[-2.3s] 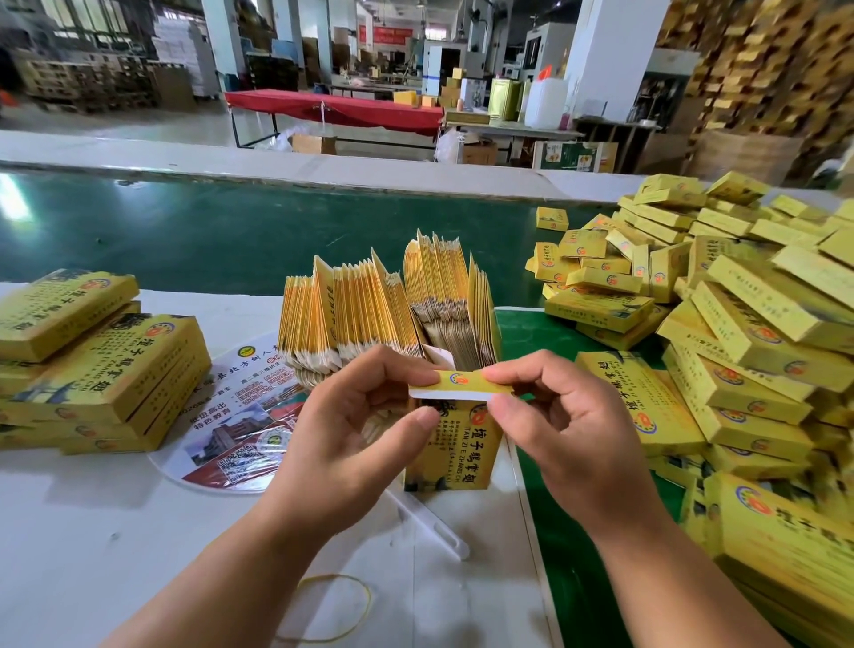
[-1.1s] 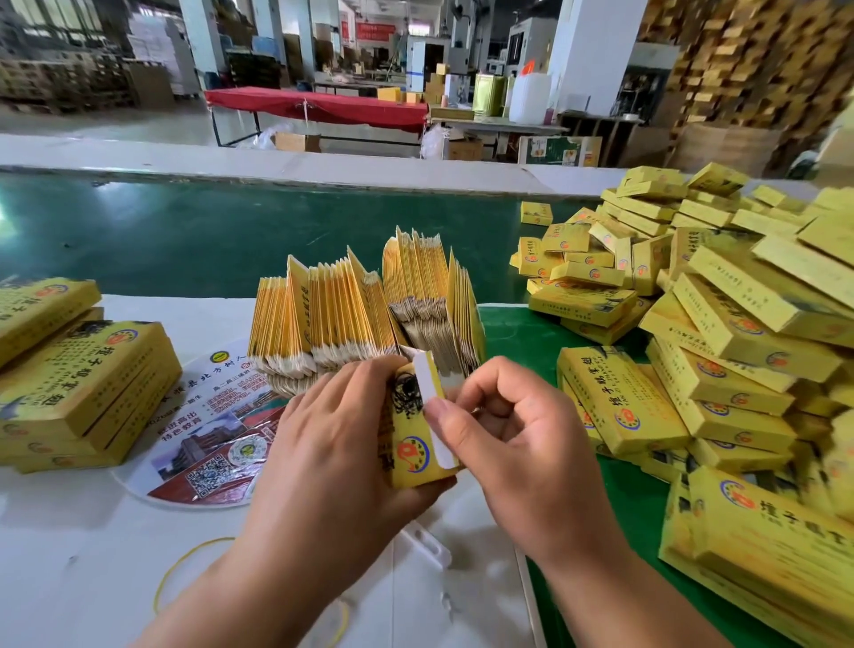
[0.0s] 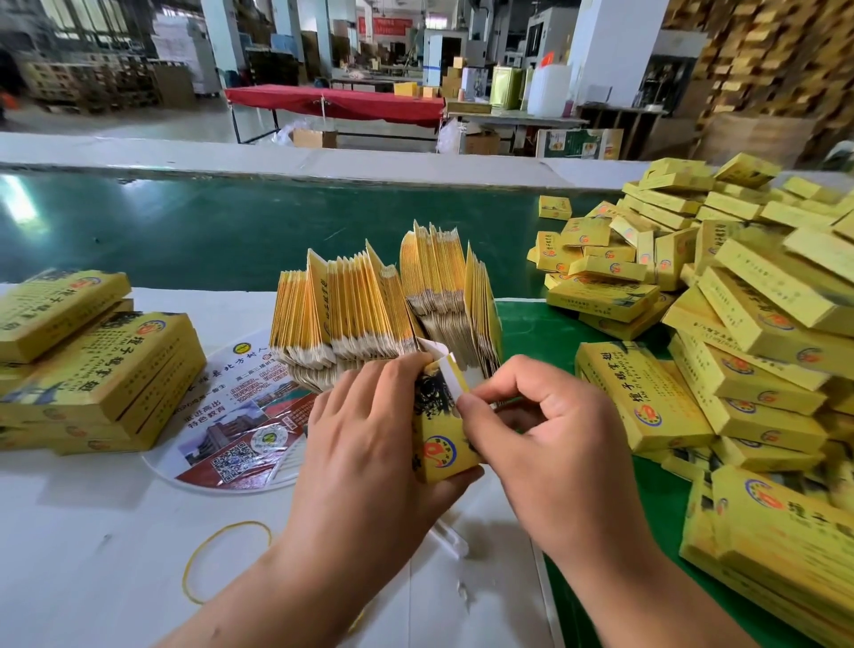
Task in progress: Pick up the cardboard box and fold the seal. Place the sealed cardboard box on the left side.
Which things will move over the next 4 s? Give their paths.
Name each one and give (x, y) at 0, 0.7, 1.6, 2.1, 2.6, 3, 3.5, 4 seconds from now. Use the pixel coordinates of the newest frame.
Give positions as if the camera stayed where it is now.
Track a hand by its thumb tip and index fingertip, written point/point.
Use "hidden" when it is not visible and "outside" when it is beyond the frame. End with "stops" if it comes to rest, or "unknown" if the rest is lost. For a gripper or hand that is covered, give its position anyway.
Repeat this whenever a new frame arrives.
yellow printed cardboard box: (436, 422) (406, 420) (471, 437) (438, 395) (213, 480) (48, 542) (73, 513) (61, 519)
left hand: (486, 458)/(432, 360) (429, 434)/(418, 339) (443, 410)/(447, 392) (401, 378)/(400, 374) (102, 548)/(99, 538) outside (81, 618)/(41, 549) (427, 442)/(410, 410)
right hand: (461, 394)/(469, 415) (423, 421)/(414, 364) (523, 351)/(502, 342) (462, 382)/(465, 381) (450, 431)/(421, 434) (443, 439)/(412, 436) (441, 432)/(412, 430) (497, 374)/(530, 319)

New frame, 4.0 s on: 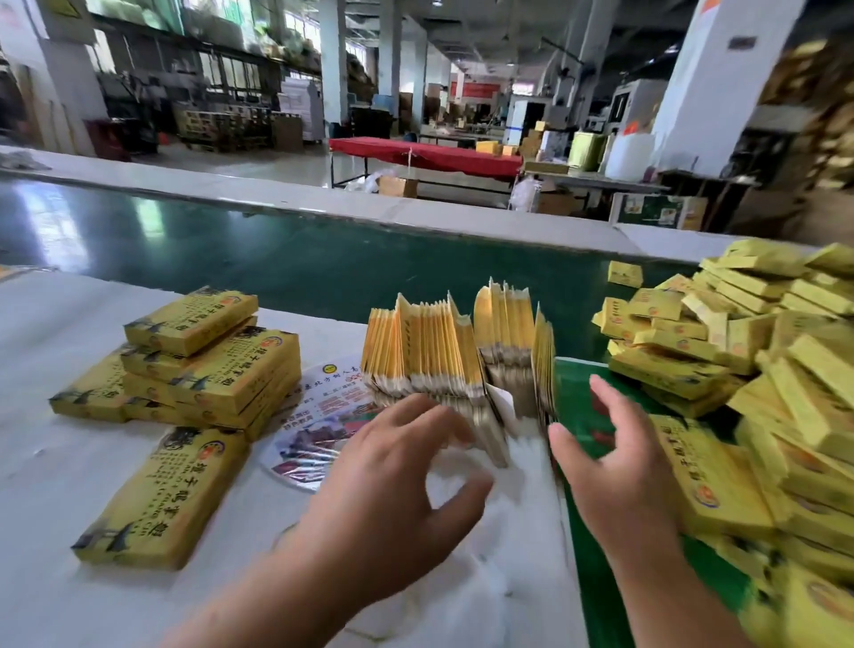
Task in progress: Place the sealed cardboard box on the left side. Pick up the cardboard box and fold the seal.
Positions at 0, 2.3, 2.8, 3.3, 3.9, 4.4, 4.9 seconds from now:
yellow printed cardboard box: hidden (482, 509) (472, 490) (471, 477) (518, 477) (528, 471) (514, 499)
right hand: (556, 431)/(592, 383) (581, 420)/(581, 446) (533, 451)/(522, 433) (566, 431)/(563, 405) (550, 426)/(528, 433) (571, 418)/(548, 457) (562, 424)/(548, 479)

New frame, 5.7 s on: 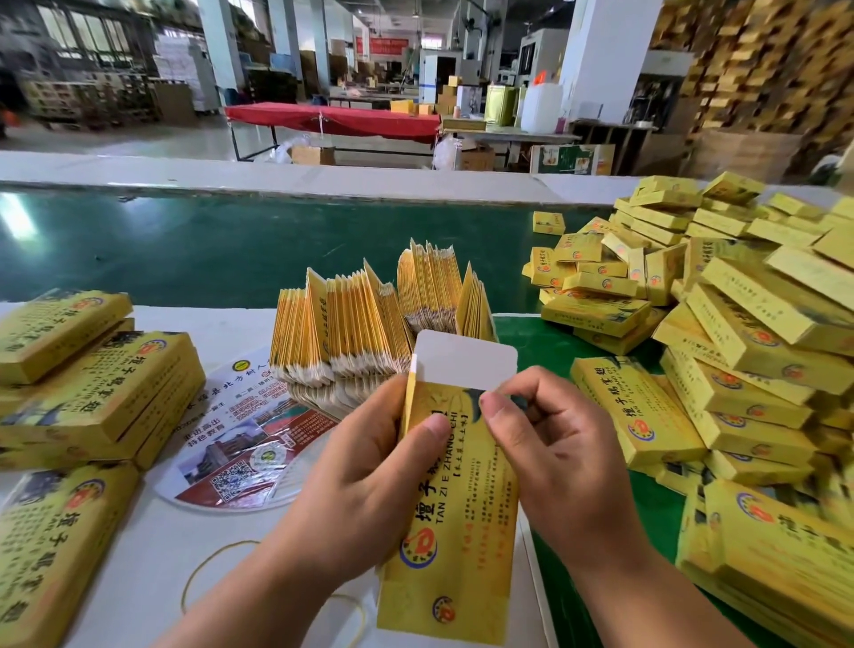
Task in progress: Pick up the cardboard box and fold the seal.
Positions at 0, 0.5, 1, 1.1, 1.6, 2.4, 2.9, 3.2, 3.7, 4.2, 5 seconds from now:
yellow printed cardboard box: (454, 488) (463, 509) (446, 497) (446, 505) (448, 515) (438, 527) (436, 498) (443, 449) (417, 425) (425, 427) (448, 424)
left hand: (455, 422)/(462, 403) (464, 447)/(439, 432) (445, 427)/(416, 349) (439, 433)/(422, 357) (436, 417)/(422, 390) (441, 405)/(428, 426) (450, 419)/(430, 371) (515, 498)/(435, 372) (458, 463)/(415, 361) (457, 480)/(428, 370) (502, 488)/(461, 350)
right hand: (488, 401)/(484, 427) (482, 399)/(503, 450) (469, 423)/(482, 344) (460, 423)/(457, 363) (466, 412)/(452, 397) (467, 406)/(448, 418) (475, 401)/(473, 413) (490, 391)/(486, 398) (462, 396)/(459, 389) (471, 397)/(462, 409) (497, 383)/(482, 375)

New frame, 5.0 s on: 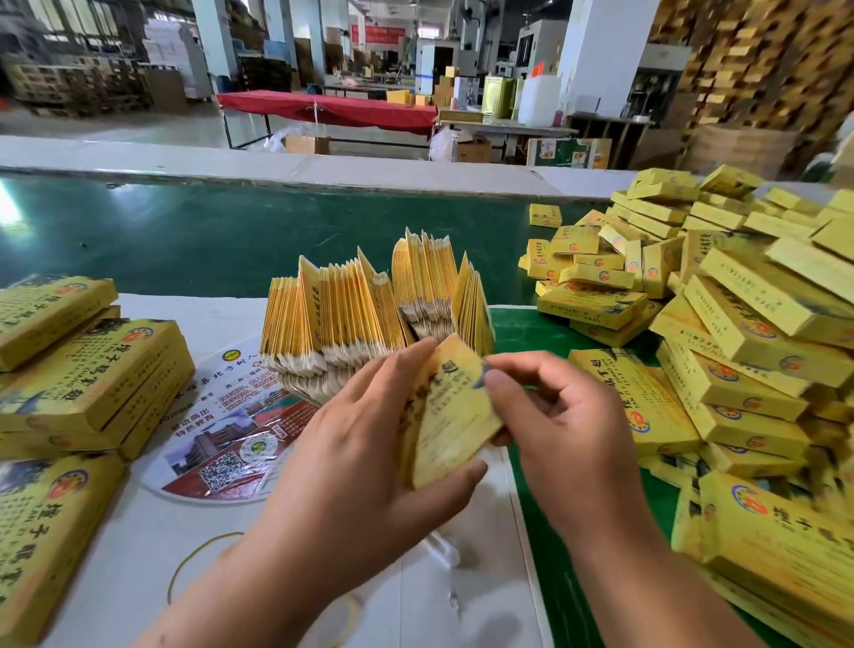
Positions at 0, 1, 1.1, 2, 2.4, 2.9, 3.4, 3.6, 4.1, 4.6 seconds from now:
yellow printed cardboard box: (443, 414) (420, 420) (423, 422) (422, 431) (415, 430) (426, 437) (424, 432) (424, 437) (424, 439) (435, 413)
left hand: (498, 479)/(457, 339) (406, 377)/(408, 338) (415, 386)/(416, 345) (421, 415)/(407, 400) (409, 396)/(395, 401) (415, 399)/(415, 394) (409, 397)/(409, 362) (404, 397)/(409, 385) (411, 400)/(412, 383) (473, 433)/(421, 338)
right hand: (493, 373)/(478, 365) (470, 396)/(457, 353) (460, 402)/(453, 359) (450, 412)/(458, 386) (455, 409)/(455, 364) (458, 409)/(452, 392) (463, 405)/(455, 344) (464, 408)/(450, 382) (457, 408)/(455, 387) (478, 386)/(486, 385)

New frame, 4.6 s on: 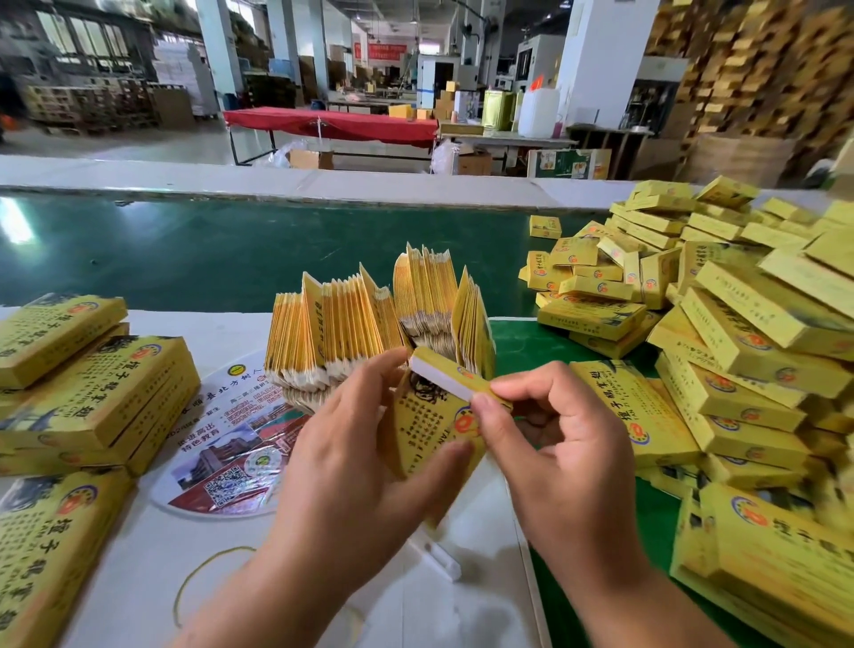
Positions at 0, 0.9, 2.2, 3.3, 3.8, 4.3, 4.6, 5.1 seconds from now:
yellow printed cardboard box: (435, 428) (435, 438) (408, 426) (407, 436) (404, 429) (444, 458) (445, 459) (450, 462)
left hand: (472, 447)/(420, 354) (474, 487)/(437, 387) (458, 451)/(409, 382) (458, 455)/(402, 368) (451, 454)/(394, 366) (424, 400)/(435, 397) (416, 399)/(435, 401) (429, 410)/(442, 393)
right hand: (476, 400)/(484, 400) (469, 397)/(469, 425) (435, 417)/(428, 383) (434, 426)/(426, 426) (419, 433)/(418, 401) (463, 420)/(448, 388) (481, 410)/(445, 384) (477, 420)/(459, 383)

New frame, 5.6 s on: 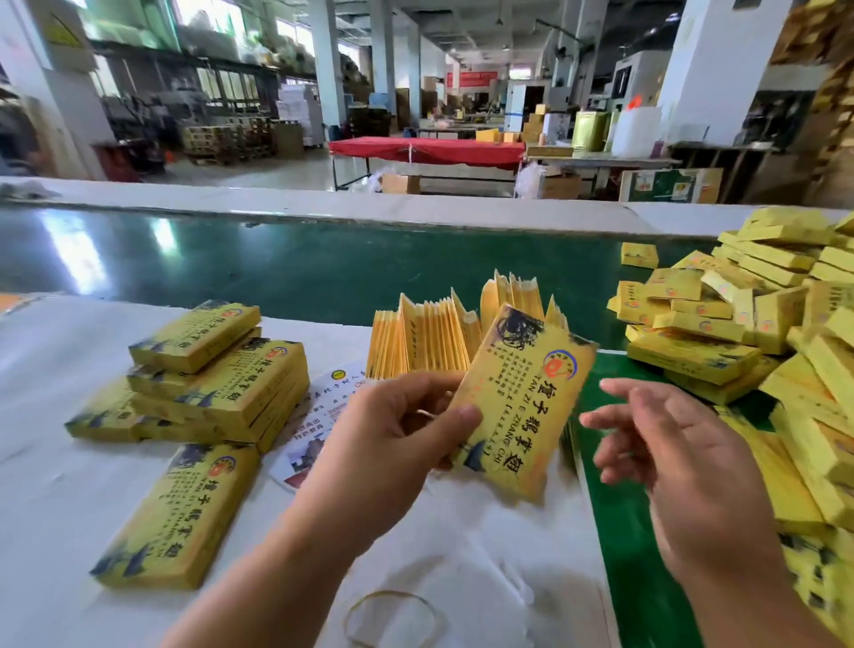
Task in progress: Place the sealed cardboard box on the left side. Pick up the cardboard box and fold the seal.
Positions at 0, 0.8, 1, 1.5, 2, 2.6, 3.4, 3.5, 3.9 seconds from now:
yellow printed cardboard box: (518, 404) (176, 497) (196, 490) stops
yellow printed cardboard box: hidden hidden hidden hidden (563, 375) (564, 375) (535, 432) (494, 485) (469, 514)
left hand: (488, 414)/(490, 384) (107, 496)/(90, 541) (128, 485)/(99, 525) (411, 425)/(390, 450) (463, 409)/(451, 433) (454, 412)/(444, 442) (476, 412)/(483, 418) (469, 376)/(532, 432) (490, 446)/(498, 515)
right hand: (644, 391)/(601, 383) (569, 445)/(541, 440) (569, 449)/(539, 449) (563, 440)/(606, 366) (572, 441)/(553, 429) (572, 448)/(605, 477) (707, 391)/(659, 404) (624, 420)/(598, 446) (540, 437)/(534, 385)

